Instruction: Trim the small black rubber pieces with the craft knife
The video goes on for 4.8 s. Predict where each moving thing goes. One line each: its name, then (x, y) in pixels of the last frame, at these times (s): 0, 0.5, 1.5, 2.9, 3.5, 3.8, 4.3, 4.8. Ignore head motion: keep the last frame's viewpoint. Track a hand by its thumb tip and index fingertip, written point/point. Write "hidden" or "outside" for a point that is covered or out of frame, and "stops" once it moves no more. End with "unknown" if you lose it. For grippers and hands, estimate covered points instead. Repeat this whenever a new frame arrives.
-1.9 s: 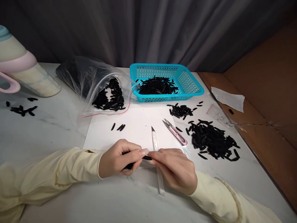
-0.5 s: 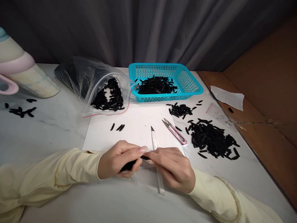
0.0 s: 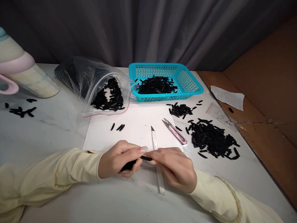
handful of black rubber pieces: (129, 165) (129, 166) hidden (122, 154) (126, 148) (123, 146) (124, 143) (127, 153)
three black rubber pieces: (118, 127) (118, 127) (105, 131) hidden hidden hidden hidden hidden
small black rubber piece: hidden hidden hidden hidden (146, 127) (161, 136) (152, 144) (150, 147)
left hand: (145, 148)/(129, 170) (147, 150)/(130, 170) (146, 194)/(123, 189) (131, 142)/(127, 141) (138, 137)/(139, 142) (139, 134)/(134, 142) (142, 125)/(127, 143) (144, 143)/(128, 162)
right hand: (157, 158)/(145, 158) (153, 161)/(144, 159) (106, 138)/(113, 123) (111, 152)/(117, 149) (139, 116)/(148, 132) (156, 129)/(162, 133) (151, 150)/(153, 144) (149, 152)/(144, 144)

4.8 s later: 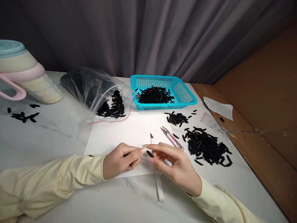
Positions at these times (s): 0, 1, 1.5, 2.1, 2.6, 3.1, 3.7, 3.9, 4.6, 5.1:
handful of black rubber pieces: (129, 159) (130, 170) stops
small black rubber piece: (150, 154) (148, 163) stops
left hand: (145, 149)/(130, 168) (147, 157)/(131, 171) (147, 155)/(130, 169) stops
right hand: (150, 158)/(144, 151) (149, 167)/(150, 165) (155, 163)/(147, 163) (155, 164)/(148, 161) (154, 165)/(148, 161) (157, 165)/(149, 161) (155, 165)/(148, 164) (155, 166)/(147, 164) (156, 165)/(147, 166) (156, 165)/(148, 168)

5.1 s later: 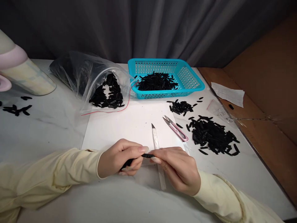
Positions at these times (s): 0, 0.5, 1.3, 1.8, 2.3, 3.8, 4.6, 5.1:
white craft knife: (158, 157) (158, 157) (158, 157) (158, 157) (158, 157) (186, 122) (235, 135) (236, 138)
handful of black rubber pieces: (128, 163) (129, 165) (128, 166) (127, 166) (127, 168) (121, 170) (127, 159) (127, 159)
small black rubber piece: (148, 155) (149, 154) (151, 155) (154, 154) (152, 158) (151, 159) (152, 157) (152, 157)
left hand: (147, 147)/(130, 164) (148, 146)/(131, 167) (150, 159)/(131, 176) (148, 151)/(136, 169) (148, 154)/(139, 173) (147, 159)/(133, 174) stops
right hand: (158, 157)/(149, 161) (156, 148)/(152, 164) (154, 145)/(160, 173) (156, 147)/(158, 169) (153, 152)/(155, 171) (157, 128)/(159, 136) (165, 165)/(169, 164) (163, 158)/(168, 166)

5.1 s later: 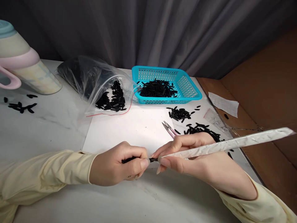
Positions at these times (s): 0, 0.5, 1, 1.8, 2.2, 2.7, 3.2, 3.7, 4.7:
white craft knife: (225, 146) (226, 146) (219, 145) outside outside (177, 178) (148, 158) stops
handful of black rubber pieces: (129, 160) (128, 160) (127, 161) hidden hidden (130, 151) (114, 144) (107, 142) (123, 139)
white paper sheet: (132, 135) (132, 135) (132, 135) (132, 144) (134, 138) (128, 142) stops
small black rubber piece: (152, 160) (151, 160) (151, 161) (193, 150) hidden hidden hidden hidden hidden
left hand: (148, 161)/(134, 172) (148, 161)/(133, 172) (147, 162)/(133, 173) (191, 150)/(179, 159) (222, 141)/(209, 142) (159, 140)/(133, 148) (134, 130)/(138, 139) (125, 131)/(136, 133) (144, 132)/(143, 140)
right hand: (162, 160)/(166, 168) (162, 160)/(168, 169) (161, 159)/(165, 167) (270, 177)/(255, 173) (273, 202)/(257, 197) (170, 155)/(158, 145) (135, 135)/(132, 129) (115, 143)/(116, 128) (140, 133)/(136, 130)

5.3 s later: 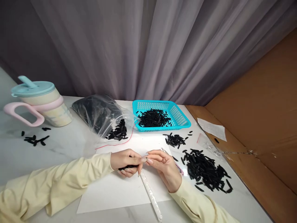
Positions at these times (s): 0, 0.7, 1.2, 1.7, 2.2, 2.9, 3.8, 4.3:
left hand: (146, 158)/(138, 172) (146, 157)/(133, 172) (145, 157)/(131, 172) (144, 161)/(130, 173) (144, 161)/(130, 174) (144, 162)/(130, 176) (147, 155)/(138, 171) (146, 154)/(147, 165)
right hand: (149, 160)/(149, 153) (149, 165)/(143, 163) (150, 165)/(142, 165) (148, 168)/(143, 167) (147, 168)/(143, 167) (147, 168)/(143, 166) (208, 158)/(208, 161) (151, 168)/(144, 164)

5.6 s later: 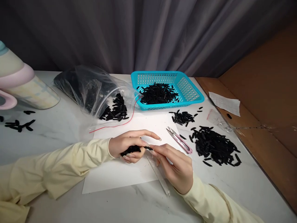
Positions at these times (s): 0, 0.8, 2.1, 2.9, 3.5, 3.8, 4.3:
small black rubber piece: (148, 148) (149, 148) (153, 144) (153, 145) (154, 143) stops
left hand: (147, 144)/(160, 141) (148, 144)/(161, 143) (151, 136)/(159, 141) (151, 140)/(157, 145) (151, 140)/(156, 147) (151, 139)/(152, 147) (151, 138)/(153, 145)
right hand: (157, 152)/(149, 148) (158, 151)/(148, 149) (152, 150)/(152, 140) (158, 151)/(157, 153) (157, 145)/(155, 145) (157, 146)/(153, 144) (157, 146)/(153, 144)

